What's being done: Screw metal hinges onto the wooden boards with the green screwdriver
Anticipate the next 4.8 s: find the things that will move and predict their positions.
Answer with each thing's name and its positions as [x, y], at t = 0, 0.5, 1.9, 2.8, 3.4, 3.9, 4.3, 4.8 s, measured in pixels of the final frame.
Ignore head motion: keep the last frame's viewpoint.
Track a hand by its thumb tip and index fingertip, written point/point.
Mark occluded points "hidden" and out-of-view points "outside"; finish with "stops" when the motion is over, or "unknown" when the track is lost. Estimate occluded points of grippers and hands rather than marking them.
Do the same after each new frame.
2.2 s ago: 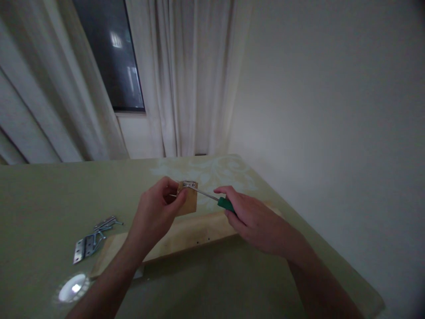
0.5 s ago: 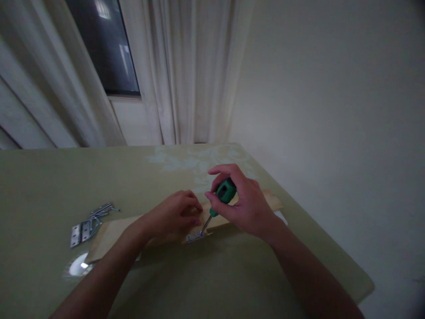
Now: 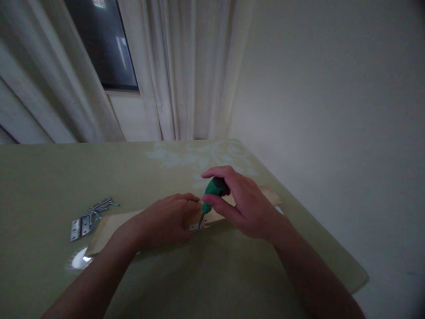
green-handled screwdriver: [210, 199] [209, 199] [207, 201] [209, 196] [211, 201] [209, 198] [210, 199] [201, 197]
right hand: [204, 197]/[202, 179] [206, 190]/[202, 178] [207, 188]/[197, 178] [203, 191]/[199, 170] [207, 187]/[200, 176] [213, 190]/[201, 172] [209, 187]/[200, 164] [202, 193]/[193, 165]

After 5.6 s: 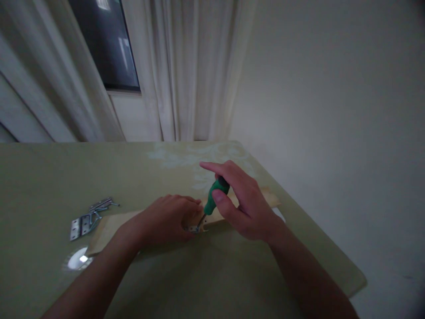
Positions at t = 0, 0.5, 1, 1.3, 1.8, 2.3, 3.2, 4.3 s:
green-handled screwdriver: [212, 200] [210, 196] [207, 195] [204, 195] [205, 191] [206, 196] stops
right hand: [212, 190]/[200, 169] [213, 187]/[201, 168] [209, 190]/[203, 165] [207, 188]/[199, 163] [201, 191]/[199, 169] [207, 187]/[202, 168] stops

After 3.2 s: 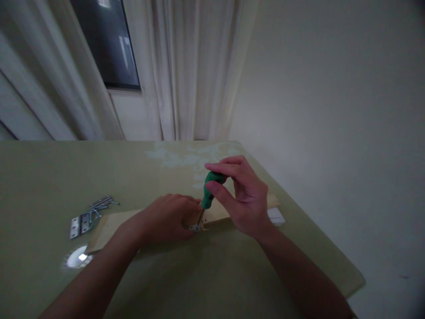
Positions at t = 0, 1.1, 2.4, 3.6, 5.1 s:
right hand: [210, 183]/[206, 164] [208, 183]/[204, 165] [214, 182]/[207, 168] [214, 182]/[212, 171] [210, 189]/[213, 171]

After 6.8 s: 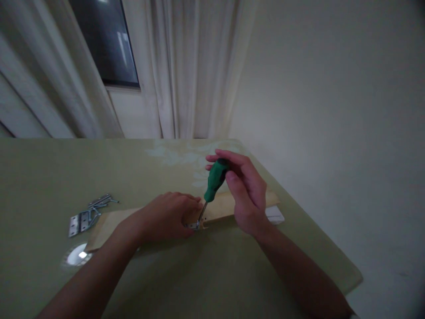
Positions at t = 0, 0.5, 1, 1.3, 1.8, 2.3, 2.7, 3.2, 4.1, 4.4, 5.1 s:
green-handled screwdriver: [212, 187] [213, 189] [213, 187] [216, 186] [213, 185] [212, 185] [221, 182] [239, 177] [238, 180] [270, 167] [247, 191]
metal screw: [199, 222] [198, 222] [196, 222] [199, 221] [201, 215] [200, 215] [200, 213] hidden hidden hidden [140, 197]
left hand: [191, 226]/[190, 222] [192, 227]/[190, 222] [193, 227]/[197, 227] [191, 226]/[189, 228] [197, 216]/[193, 226] [197, 217]/[192, 224] [199, 215]/[198, 223] [199, 212]/[195, 220] [108, 198]/[113, 200] [126, 187]/[125, 188] [195, 225]/[202, 213]
right hand: [225, 172]/[216, 155] [218, 176]/[217, 159] [229, 172]/[218, 155] [229, 172]/[220, 156] [217, 175]/[218, 156] [217, 178]/[219, 155] [234, 173]/[240, 149] [249, 164]/[254, 146] [248, 158]/[242, 145] [244, 168]/[240, 160] [235, 204]/[233, 195]

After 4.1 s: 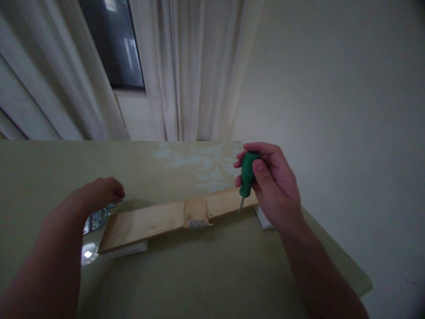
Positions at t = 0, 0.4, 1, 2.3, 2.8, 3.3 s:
green-handled screwdriver: [246, 182] [276, 170] [252, 193] [240, 196] [230, 202] [227, 197]
small wooden block with metal hinge: [196, 214] [196, 214] [200, 219] [221, 219] [221, 221] [220, 224]
long wooden board: [196, 213] [196, 213] [200, 213] [207, 218] stops
left hand: [116, 198]/[121, 199] [134, 188]/[132, 189] [201, 226]/[207, 214] [206, 235]/[213, 224] unknown
right hand: [256, 161]/[250, 148] [251, 170]/[246, 163] [239, 206]/[238, 197] [234, 169]/[235, 189] [218, 183]/[224, 199] [208, 194]/[214, 202]

